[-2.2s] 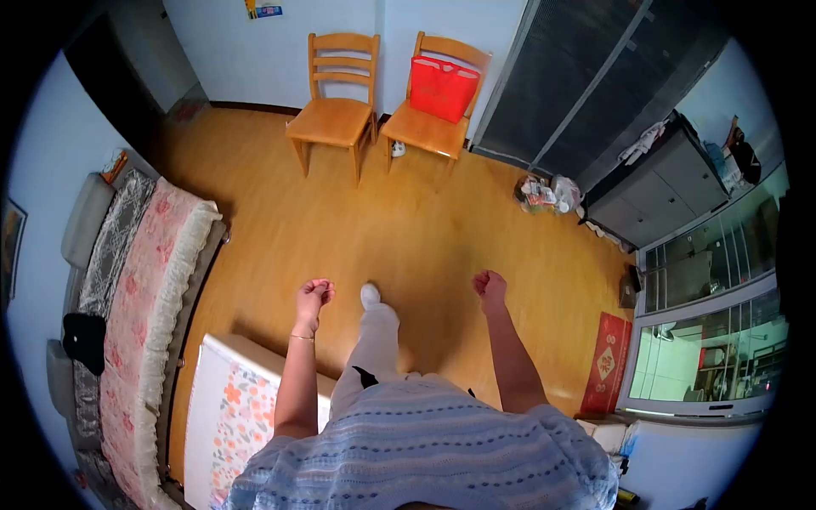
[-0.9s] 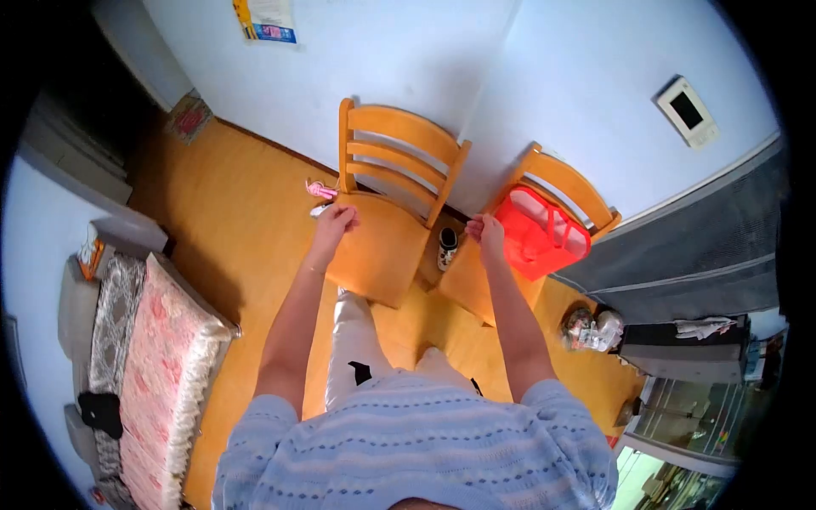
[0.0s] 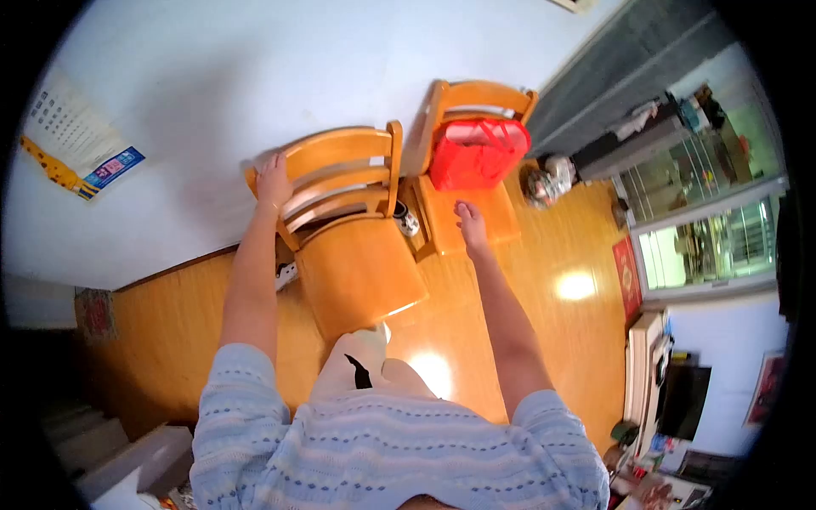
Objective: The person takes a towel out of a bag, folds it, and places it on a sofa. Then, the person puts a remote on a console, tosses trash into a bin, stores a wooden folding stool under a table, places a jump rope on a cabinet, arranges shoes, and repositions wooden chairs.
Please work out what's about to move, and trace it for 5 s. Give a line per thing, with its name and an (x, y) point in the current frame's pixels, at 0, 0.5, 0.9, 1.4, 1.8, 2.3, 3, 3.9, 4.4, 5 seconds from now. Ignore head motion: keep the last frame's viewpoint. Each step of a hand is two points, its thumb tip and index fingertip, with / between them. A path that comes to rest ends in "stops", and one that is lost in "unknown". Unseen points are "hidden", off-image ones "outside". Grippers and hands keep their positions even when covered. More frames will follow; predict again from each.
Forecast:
wooden slat-back chair: (347, 236) (347, 242) (347, 238) (344, 243) (349, 278) (368, 330) (388, 353) (383, 341) stops
pink jump rope: (258, 265) (258, 265) (258, 265) (258, 265) (258, 265) (258, 265) (258, 265) (258, 265) (265, 258) (284, 245)
white clog with black lining: (286, 274) (286, 274) (286, 274) (286, 274) (286, 274) (286, 274) (286, 274) (286, 274) (276, 284) (332, 261)
left hand: (288, 178)/(282, 153) (280, 176)/(284, 150) (281, 172)/(277, 153) (286, 172)/(294, 159) (289, 216)/(298, 204) (326, 300)/(326, 283) (310, 258)/(310, 264) (274, 267)/(280, 254) (288, 254)/(292, 249) (306, 238)/(304, 233)
right hand: (461, 204)/(456, 202) (452, 333)/(448, 331) (373, 344)/(371, 345) (362, 323)/(358, 326) (370, 369)/(365, 369) (381, 419)/(378, 416) (347, 414)/(350, 413) (288, 275)/(290, 273) (283, 284)/(288, 285) (344, 264)/(348, 264)

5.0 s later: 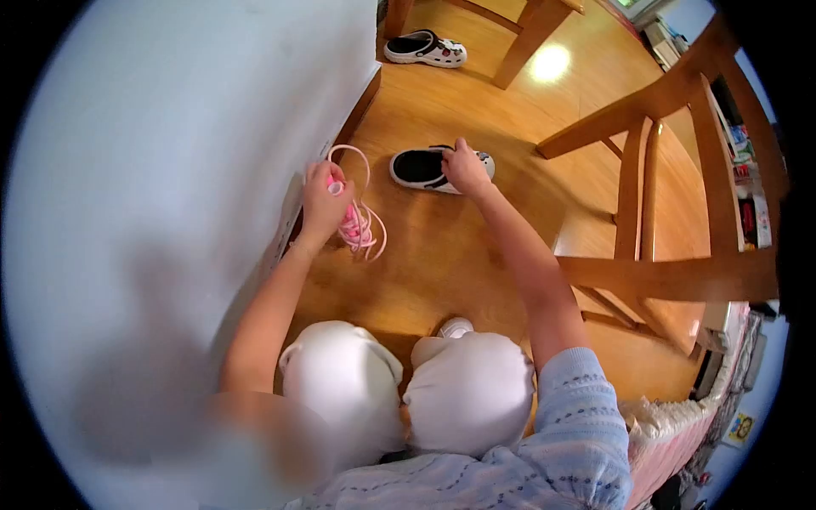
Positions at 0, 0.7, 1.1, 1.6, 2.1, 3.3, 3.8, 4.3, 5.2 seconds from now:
pink jump rope: (353, 222) (409, 33) (376, 38) (364, 66) outside hidden hidden hidden hidden
white clog with black lining: (440, 170) (433, 81) (427, 72) (427, 79) (452, 117) hidden hidden hidden hidden
white clog with black lining: (425, 50) (425, 50) (425, 50) (421, 55) (457, 90) (748, 411) hidden hidden (769, 191)
left hand: (349, 184)/(337, 178) (363, 88)/(354, 77) (364, 102)/(357, 90) (365, 124)/(356, 111) (376, 78)/(374, 59) unknown
right hand: (443, 164)/(447, 160) (439, 77)/(439, 74) (427, 56)/(425, 55) (419, 63)/(419, 62) (465, 114)/(462, 108) (718, 457)/(728, 441) unknown

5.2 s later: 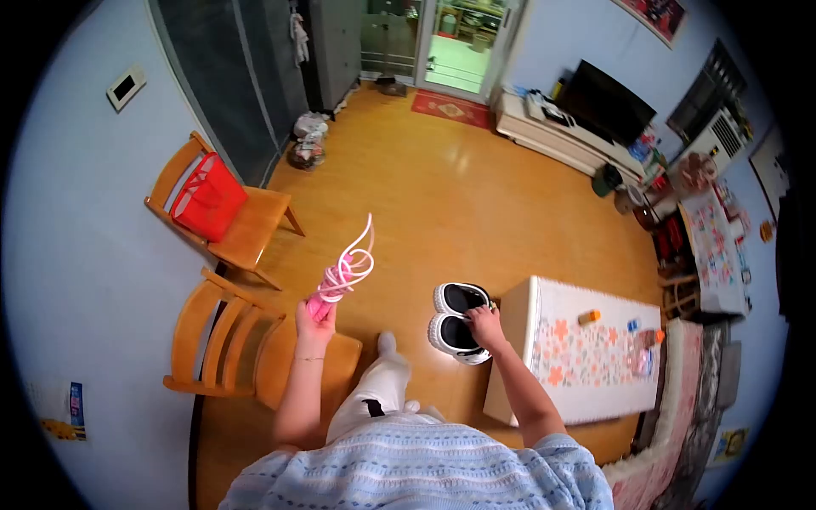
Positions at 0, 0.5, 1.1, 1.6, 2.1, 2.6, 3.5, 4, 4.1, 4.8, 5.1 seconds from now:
pink jump rope: (338, 279) (330, 140) (335, 26) (321, 3) outside outside outside outside outside outside hidden
white clog with black lining: (459, 338) (423, 200) (406, 97) (378, 63) (384, 52) (378, 43) (379, 45) (373, 45) (373, 46) (372, 52) (378, 56)
white clog with black lining: (463, 301) (422, 171) (401, 80) (375, 50) (384, 42) (378, 34) (381, 36) (375, 37) (374, 38) (373, 43) (377, 48)
left hand: (306, 295)/(315, 291) (297, 154)/(307, 155) (311, 32)/(308, 37) (306, 5)/(299, 9) outside outside outside outside outside stops
right hand: (471, 324)/(467, 316) (429, 189)/(427, 184) (409, 89)/(407, 86) (382, 57)/(380, 55) (386, 47)/(387, 46) (381, 39)/(381, 38) (383, 41)/(383, 39) (376, 41)/(377, 40) (376, 42)/(376, 41) (376, 47)/(376, 46) (382, 52)/(380, 50)

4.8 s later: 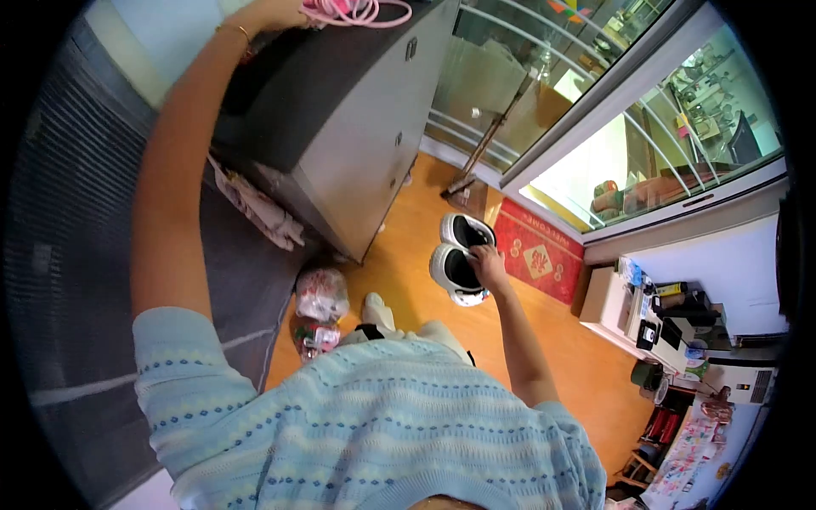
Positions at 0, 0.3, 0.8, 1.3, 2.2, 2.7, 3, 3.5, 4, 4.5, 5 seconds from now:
white clog with black lining: (458, 274) (467, 299) (453, 335) (429, 284) (413, 281) (411, 282) (409, 283) (410, 281) (407, 275) (402, 267) (423, 246)
white clog with black lining: (468, 233) (471, 256) (444, 299) (408, 275) (392, 276) (391, 276) (392, 277) (392, 277) (389, 278) (383, 274) (408, 257)
beige flat shoe: hidden (374, 228) (374, 228) (374, 228) (374, 228) (374, 228) (369, 238) (379, 240) stops
left hand: (334, 14)/outside (327, 98)/(348, 35) (367, 301)/(370, 293) (388, 297)/(388, 293) (403, 284)/(398, 282) (403, 283)/(401, 286) (407, 284)/(400, 282) (410, 282)/(399, 280) (403, 279)/(398, 283) (399, 272)/(395, 277) (421, 256)/(421, 260)
right hand: (470, 260)/(471, 250) (479, 284)/(477, 273) (458, 320)/(453, 311) (419, 277)/(419, 278) (398, 263)/(397, 261) (375, 242)/(373, 231) (370, 238)/(370, 229) (390, 235)/(396, 234) (379, 230)/(379, 223) (398, 238)/(400, 238) (423, 265)/(427, 254)

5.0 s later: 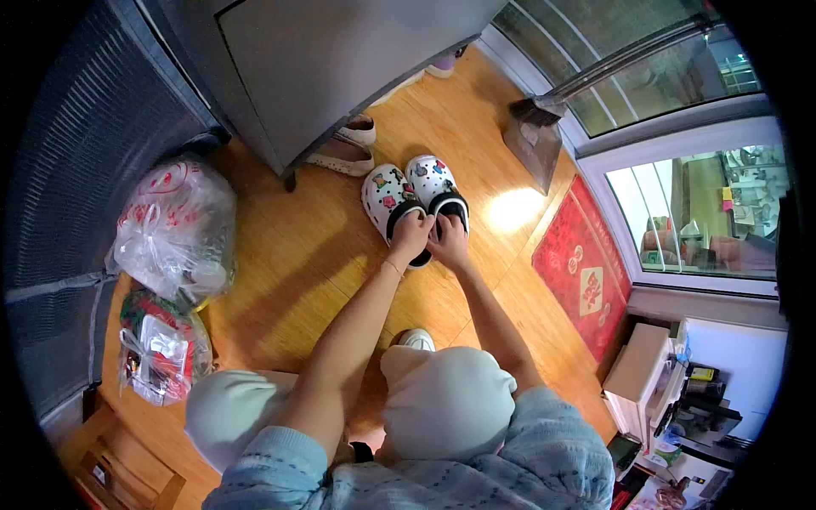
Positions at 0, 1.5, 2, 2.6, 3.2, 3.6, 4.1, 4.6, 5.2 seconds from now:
white clog with black lining: (437, 195) (446, 118) stops
white clog with black lining: (394, 208) (416, 134) stops
left hand: (432, 215)/(425, 224) (406, 188)/(402, 192) (434, 328)/(405, 334) unknown
right hand: (423, 236)/(439, 215) (471, 122)/(475, 120) (529, 203)/(528, 182) (672, 448)/(661, 429) outside outside unknown

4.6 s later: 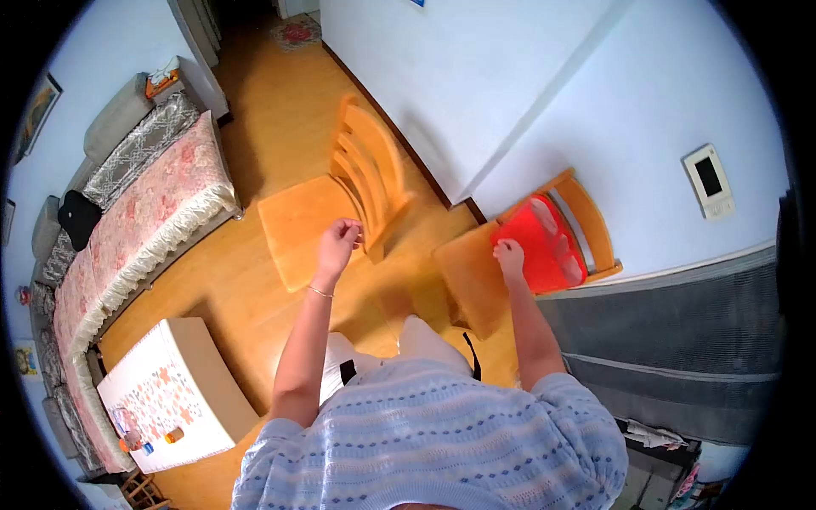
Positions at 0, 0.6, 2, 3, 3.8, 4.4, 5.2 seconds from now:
wooden slat-back chair: (334, 207) (334, 207) (334, 207) (340, 245) (373, 220) (414, 203) (439, 195)
left hand: (355, 226)/(359, 227) (182, 220)/(187, 219) (328, 98)/(331, 102) (368, 143)/(381, 149) (403, 125)/(419, 134) (454, 111)/(463, 121) (475, 111)/(481, 117)
right hand: (500, 241)/(497, 243) (393, 193)/(413, 185) (349, 228)/(350, 231) (380, 214)/(381, 202) (420, 192)/(415, 179) (465, 179)/(458, 169) (486, 165)/(480, 164)

